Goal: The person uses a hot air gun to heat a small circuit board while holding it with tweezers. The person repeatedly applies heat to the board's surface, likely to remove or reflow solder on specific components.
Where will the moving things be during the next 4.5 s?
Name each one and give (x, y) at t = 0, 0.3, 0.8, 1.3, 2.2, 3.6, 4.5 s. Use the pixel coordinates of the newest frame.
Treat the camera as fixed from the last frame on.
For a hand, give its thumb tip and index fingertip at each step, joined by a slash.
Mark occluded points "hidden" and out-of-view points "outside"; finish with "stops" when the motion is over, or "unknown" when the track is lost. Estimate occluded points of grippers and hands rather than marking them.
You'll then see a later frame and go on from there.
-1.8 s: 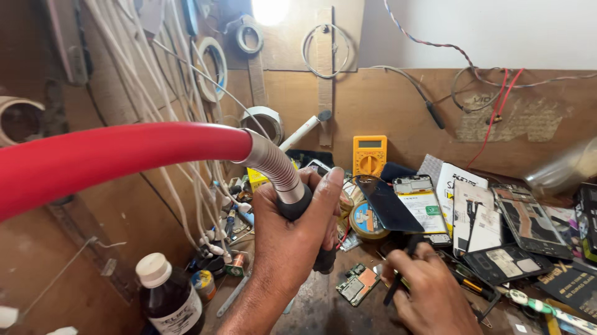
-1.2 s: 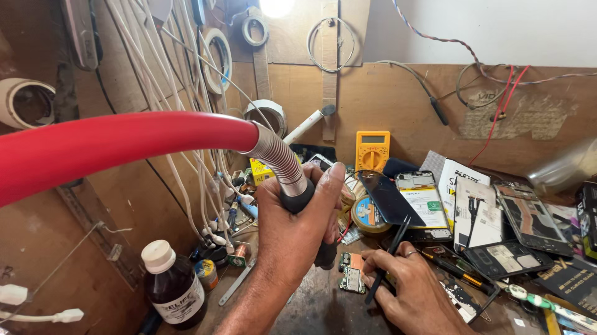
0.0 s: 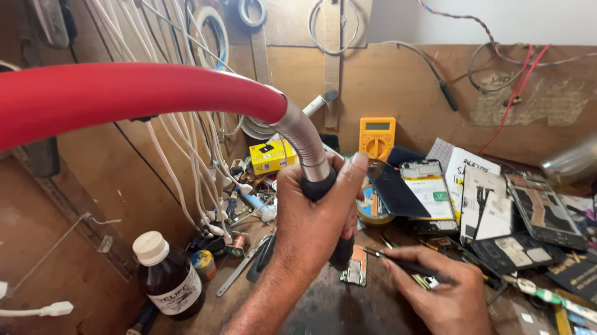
hot air gun with red hose: (318, 185) (322, 183) (325, 178) (328, 166) (319, 162) (319, 167) (322, 160)
black tweezers: (412, 267) (404, 273) (403, 274) (398, 261) (401, 255) (397, 261) (395, 261)
left hand: (363, 160)/(356, 195) (366, 159)/(358, 190) (364, 158)/(356, 188) (368, 143)/(360, 178) (356, 138)/(347, 167) (357, 142)/(348, 173) (358, 138)/(352, 169)
right hand: (389, 267)/(389, 251) (383, 278)/(383, 257) (379, 273)/(383, 263) (378, 263)/(382, 247) (385, 259)/(385, 245) (382, 266)/(380, 252) (378, 267)/(379, 252)

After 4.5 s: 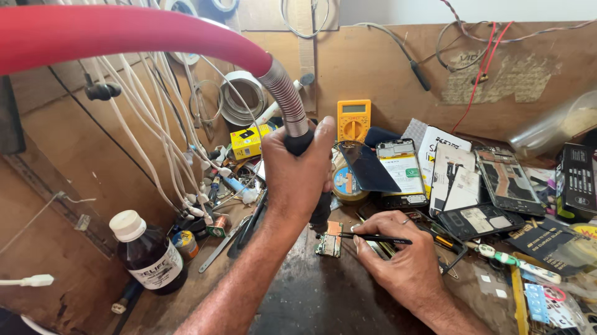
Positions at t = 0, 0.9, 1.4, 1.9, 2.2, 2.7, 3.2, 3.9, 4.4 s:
hot air gun with red hose: (299, 142) (309, 141) (310, 144) (310, 139) (310, 142) (303, 141) (291, 148) (288, 147) (302, 138)
left hand: (333, 120)/(328, 150) (339, 120)/(333, 155) (343, 124)/(336, 158) (339, 119)/(336, 151) (339, 122)/(336, 155) (335, 120)/(330, 154) (327, 126)/(319, 149) (322, 126)/(316, 149) (332, 117)/(328, 153)

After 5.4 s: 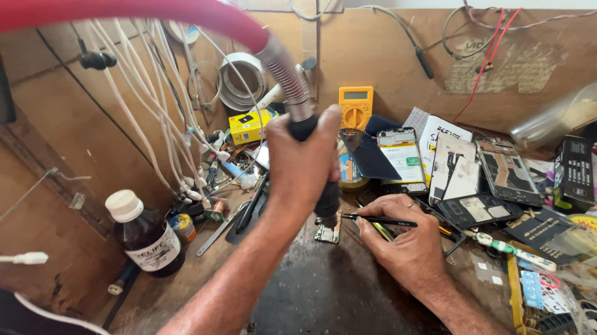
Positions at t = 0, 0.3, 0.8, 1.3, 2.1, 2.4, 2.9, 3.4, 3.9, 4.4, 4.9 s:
hot air gun with red hose: (303, 128) (297, 127) (309, 127) (300, 121) (306, 124) (309, 120) (302, 124) (297, 126) (298, 126) (284, 128) (277, 130)
left hand: (335, 110)/(332, 145) (332, 107)/(327, 139) (341, 107)/(339, 142) (332, 103)/(330, 138) (338, 110)/(332, 145) (337, 104)/(334, 137) (329, 104)/(328, 139) (328, 110)/(326, 144) (330, 104)/(330, 135) (315, 110)/(314, 134) (310, 113)/(307, 136)

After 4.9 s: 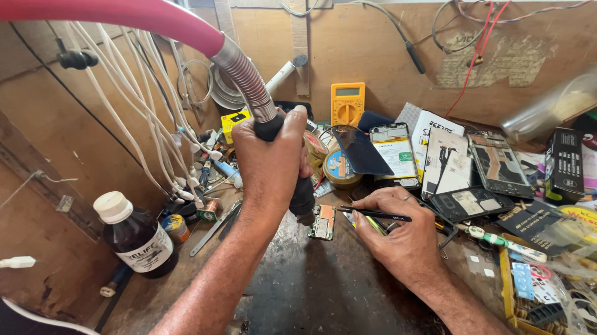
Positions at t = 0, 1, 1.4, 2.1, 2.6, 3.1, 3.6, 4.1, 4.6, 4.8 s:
hot air gun with red hose: (269, 128) (285, 123) (292, 120) (285, 120) (277, 117) (289, 122) (289, 111) (298, 113) (305, 116) (299, 109)
black tweezers: (374, 214) (382, 208) (381, 207) (381, 206) (381, 206) (385, 205) (397, 195) (390, 196) stops
left hand: (302, 111)/(299, 134) (315, 103)/(315, 132) (322, 101)/(322, 138) (318, 98)/(316, 133) (309, 98)/(309, 128) (319, 100)/(318, 132) (319, 88)/(323, 124) (329, 97)/(327, 130) (336, 103)/(330, 131) (328, 90)/(326, 122)
right hand: (358, 219)/(358, 205) (363, 211)/(364, 203) (363, 210)/(364, 202) (363, 209)/(365, 200) (364, 208)/(366, 199) (366, 208)/(370, 198) (372, 194)/(376, 188) (371, 199)/(374, 190) stops

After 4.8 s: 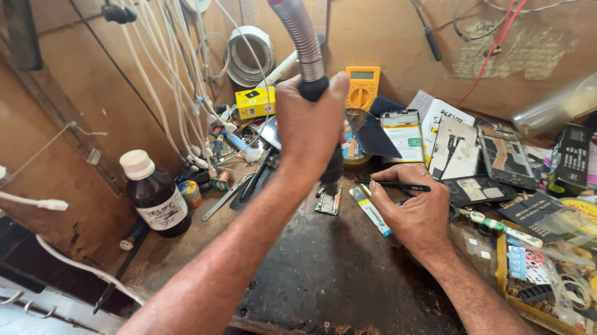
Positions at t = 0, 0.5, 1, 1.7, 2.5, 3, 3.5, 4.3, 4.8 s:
hot air gun with red hose: (313, 88) (314, 97) (321, 98) (316, 99) (302, 98) (302, 96) (297, 104) (308, 96) (296, 95)
left hand: (344, 71)/(340, 103) (347, 82)/(339, 114) (352, 82)/(346, 116) (345, 81)/(340, 110) (332, 79)/(331, 108) (330, 79)/(327, 108) (327, 92)/(325, 123) (338, 83)/(335, 116) (332, 80)/(327, 113)

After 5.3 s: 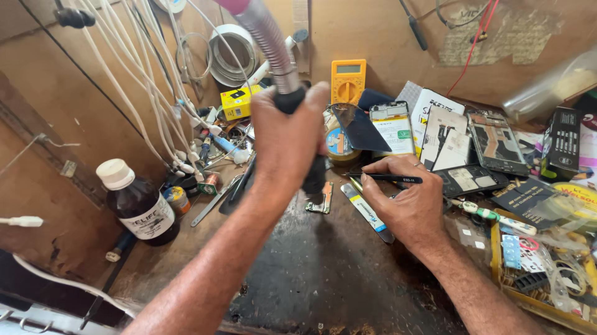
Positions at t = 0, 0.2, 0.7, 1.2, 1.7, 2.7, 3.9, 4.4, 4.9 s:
hot air gun with red hose: (290, 100) (306, 91) (297, 85) (293, 93) (291, 97) (287, 100) (296, 100) (294, 99) (289, 99)
left hand: (324, 84)/(319, 114) (337, 74)/(334, 102) (328, 63)/(324, 95) (322, 68)/(322, 98) (324, 78)/(322, 111) (316, 79)/(316, 109) (327, 78)/(323, 112) stops

